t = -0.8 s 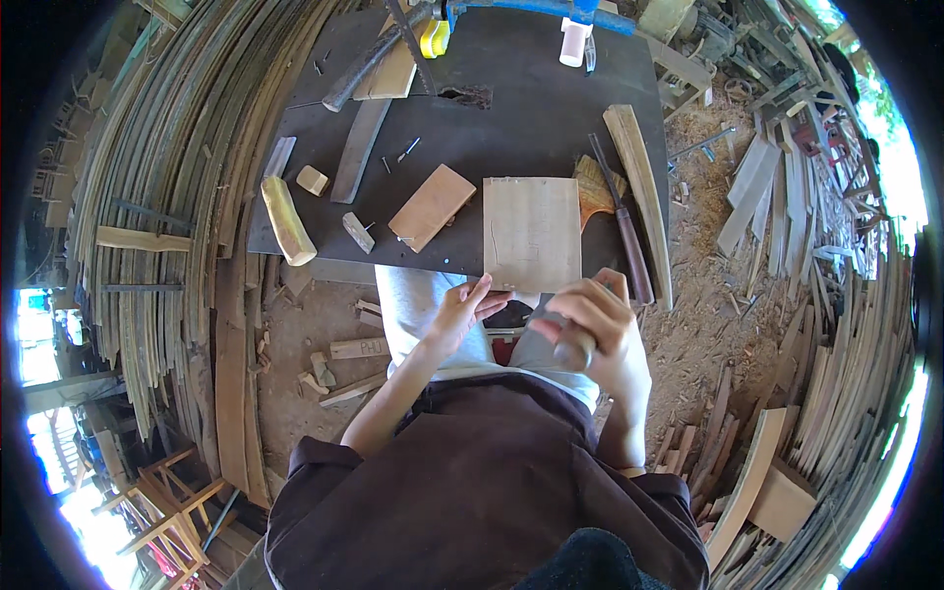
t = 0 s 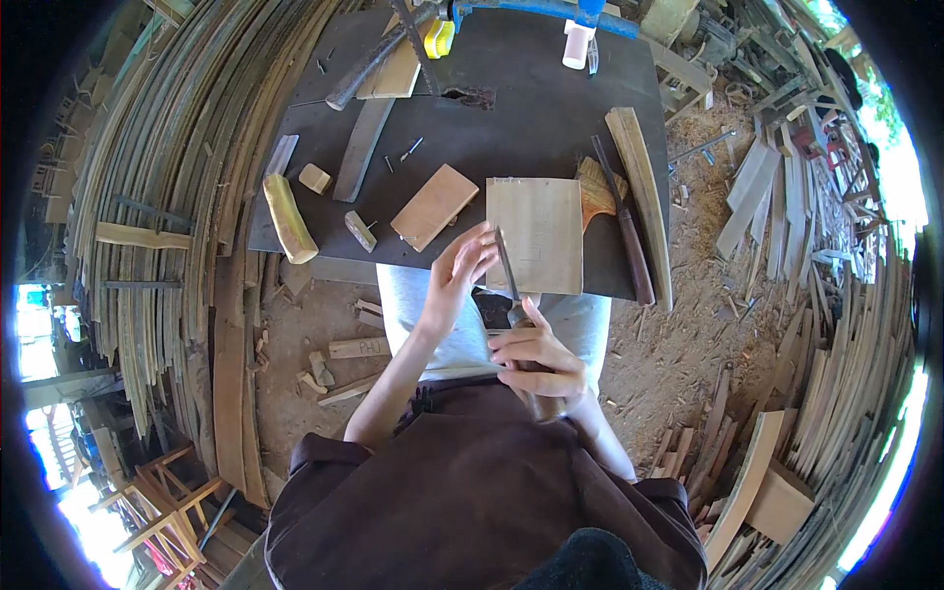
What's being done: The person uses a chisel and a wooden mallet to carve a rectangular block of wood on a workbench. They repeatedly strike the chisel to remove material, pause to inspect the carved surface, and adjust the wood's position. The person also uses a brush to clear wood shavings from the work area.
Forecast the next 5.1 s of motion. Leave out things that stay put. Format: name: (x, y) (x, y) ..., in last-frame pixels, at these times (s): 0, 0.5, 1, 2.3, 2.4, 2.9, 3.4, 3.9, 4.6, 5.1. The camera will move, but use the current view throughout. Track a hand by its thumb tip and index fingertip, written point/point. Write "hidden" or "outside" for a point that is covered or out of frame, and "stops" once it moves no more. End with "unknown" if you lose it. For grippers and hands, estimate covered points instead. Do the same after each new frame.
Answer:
wooden-handled chisel: (521, 320) (543, 321) (515, 326) (496, 310) (493, 307) (479, 298) (463, 308) (472, 310) (468, 311) (466, 305)
left hand: (481, 251)/(483, 226) (448, 237)/(471, 235) (508, 304)/(527, 258) (519, 336)/(514, 289) (514, 336)/(510, 282) (458, 280)/(495, 269) (484, 299)/(477, 249) (493, 291)/(481, 252) (485, 289)/(479, 251) (484, 276)/(478, 241)
right hand: (506, 378)/(506, 377) (562, 382)/(572, 322) (509, 385)/(500, 366) (532, 198)/(532, 184) stops

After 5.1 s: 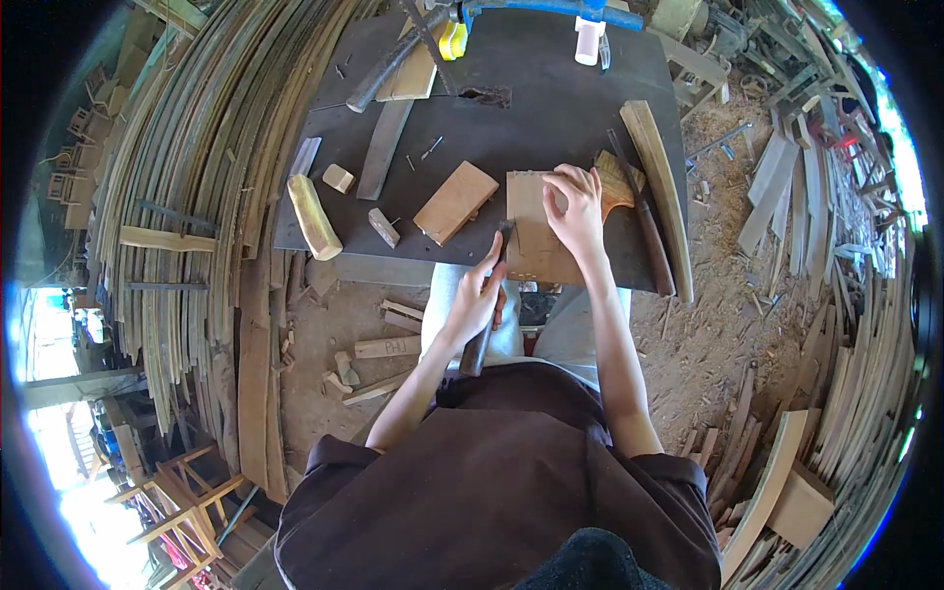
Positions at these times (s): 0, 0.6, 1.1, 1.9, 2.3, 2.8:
wooden-handled chisel: (488, 298) (492, 291) (486, 290) (489, 265) (494, 254) (482, 302)
left hand: (505, 270)/(499, 235) (506, 262)/(504, 227) (504, 270)/(512, 236) (508, 235)/(515, 209) (510, 223)/(518, 197) (498, 275)/(497, 237)

